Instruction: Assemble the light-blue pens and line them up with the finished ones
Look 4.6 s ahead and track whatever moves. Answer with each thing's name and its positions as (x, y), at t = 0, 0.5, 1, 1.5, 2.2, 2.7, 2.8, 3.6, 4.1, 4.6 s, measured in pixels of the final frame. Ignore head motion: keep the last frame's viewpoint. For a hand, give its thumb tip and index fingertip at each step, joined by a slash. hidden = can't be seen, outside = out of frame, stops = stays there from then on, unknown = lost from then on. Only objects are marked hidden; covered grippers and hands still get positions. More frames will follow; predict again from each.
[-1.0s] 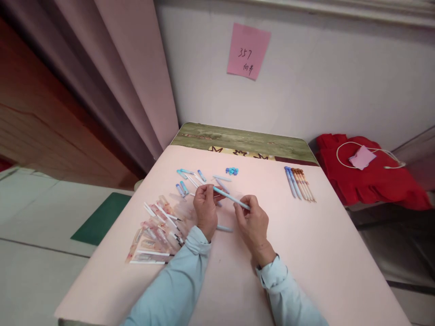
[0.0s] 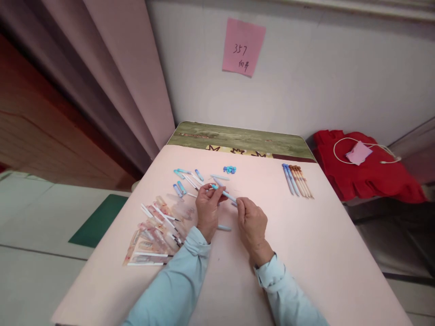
left hand: (223, 187)/(213, 185) (222, 188)/(216, 186) (220, 187)/(214, 186) (228, 191)/(221, 184) (226, 191)/(224, 187) (231, 193)/(228, 192) (231, 193)/(229, 194) (217, 186)/(219, 186) (214, 185)/(224, 185) (229, 192)/(231, 192)

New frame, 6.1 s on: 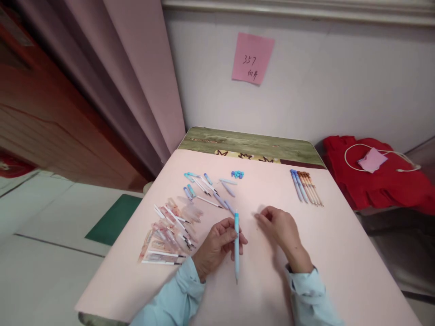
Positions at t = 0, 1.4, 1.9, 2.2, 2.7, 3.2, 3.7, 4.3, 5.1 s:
light-blue pen: (237, 246) (232, 248) (231, 232) (231, 214) (210, 214) (213, 217) (231, 221) (235, 225) (234, 239)
small blue pen end button: hidden hidden hidden hidden hidden hidden (250, 190) (251, 195) (245, 200)
left hand: (238, 231)/(239, 230) (234, 240)/(234, 236) (230, 220)/(230, 217) (234, 210)/(230, 207) (211, 206)/(214, 205) (217, 207)/(220, 208) (231, 220)/(234, 215) (234, 225)/(237, 221) (238, 231)/(242, 228)
right hand: (256, 214)/(261, 221) (255, 177)/(254, 180) (252, 197)/(252, 207) (235, 232)/(235, 237) (252, 173)/(249, 171) (246, 171)/(246, 171) (253, 189)/(250, 187) (253, 196)/(251, 192) (248, 201)/(242, 200)

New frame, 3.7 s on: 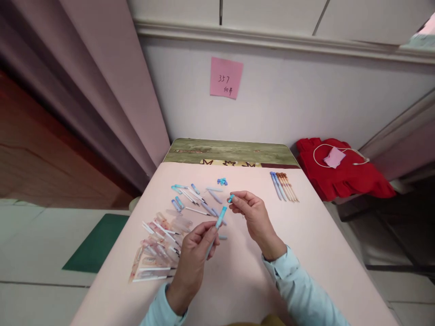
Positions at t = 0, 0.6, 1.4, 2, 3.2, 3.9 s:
light-blue pen: (217, 228) (220, 232) (219, 244) (222, 234) (215, 228) (217, 226)
small blue pen end button: (231, 198) (232, 203) (227, 208) (212, 204) (207, 210) (210, 208)
left hand: (216, 227)/(220, 223) (219, 232)/(222, 228) (222, 237)/(227, 234) (225, 231)/(225, 230) (206, 204)/(206, 204) (208, 205)/(208, 207)
right hand: (233, 198)/(232, 195) (233, 204)/(232, 200) (228, 209)/(225, 208) (234, 219)/(232, 219) (222, 245)/(226, 248) (225, 244)/(228, 246)

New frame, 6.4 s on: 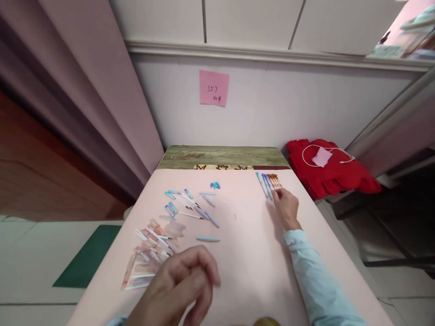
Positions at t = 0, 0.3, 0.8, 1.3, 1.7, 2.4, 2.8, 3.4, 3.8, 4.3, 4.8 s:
left hand: (200, 264)/(205, 273) (214, 258)/(214, 266) (215, 262)/(215, 269) (215, 263)/(216, 269) (215, 264)/(216, 270) (217, 267)/(218, 271) (216, 271)/(218, 273) (215, 268)/(216, 272) (212, 256)/(212, 263) (182, 245)/(185, 248) (176, 230)/(177, 233)
right hand: (274, 192)/(274, 194) (269, 196)/(269, 198) (263, 187)/(266, 188) (264, 189)/(269, 191) (242, 214)/(245, 222) (247, 224)/(247, 227) (246, 226)/(246, 229) (245, 226)/(244, 230) (238, 205)/(238, 208) (219, 204)/(217, 207) (226, 194)/(224, 196)

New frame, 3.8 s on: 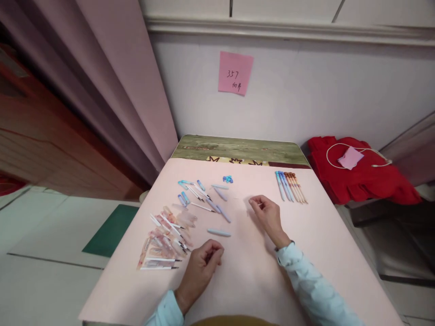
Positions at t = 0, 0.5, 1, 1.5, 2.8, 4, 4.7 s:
light-blue pen barrel: (221, 187) (221, 187) (221, 187) (226, 195) (193, 227) (219, 226) (221, 231)
white pen refill: (202, 206) (202, 206) (202, 206) (202, 206) (202, 206) (235, 194) (225, 217)
left hand: (223, 251)/(223, 257) (194, 237)/(196, 240) (189, 221)/(189, 224) (201, 226)/(201, 223) (192, 224)/(193, 221) (221, 230)/(222, 225) (225, 232)/(226, 227)
right hand: (251, 202)/(251, 205) (231, 199)/(229, 202) (239, 189)/(237, 191) (229, 202)/(229, 203) (240, 210)/(241, 214) (233, 203)/(230, 200) (226, 221)/(223, 217)

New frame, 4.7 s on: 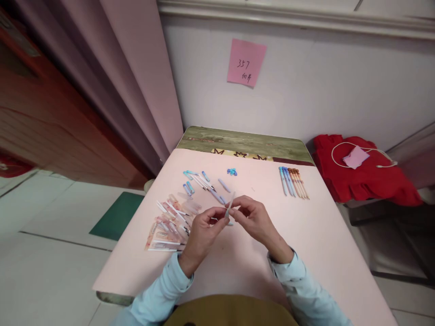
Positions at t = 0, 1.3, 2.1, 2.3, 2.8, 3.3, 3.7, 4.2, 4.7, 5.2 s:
light-blue pen barrel: (226, 217) (257, 197) (257, 204) (255, 203) (261, 207) stops
white pen refill: (230, 205) (249, 195) stops
translucent blue pen top: (186, 174) (186, 174) (186, 174) (186, 174) (186, 174) (186, 174) (186, 174) (186, 174) (189, 172) (225, 194)
left hand: (230, 218)/(231, 214) (205, 157)/(207, 158) (214, 205)/(216, 208) (206, 205)/(209, 206) (171, 220)/(171, 219) (174, 216)/(174, 216) (175, 185)/(175, 185) (190, 179)/(183, 167) (191, 179)/(184, 164) (226, 207)/(216, 176)
right hand: (231, 208)/(228, 205) (260, 209)/(259, 209) (256, 211)/(255, 208) (252, 207)/(251, 207) (271, 209)/(270, 209) (274, 210)/(272, 209) (273, 210)/(272, 209) (272, 210)/(271, 209) (274, 209)/(271, 208) (244, 209)/(239, 206)

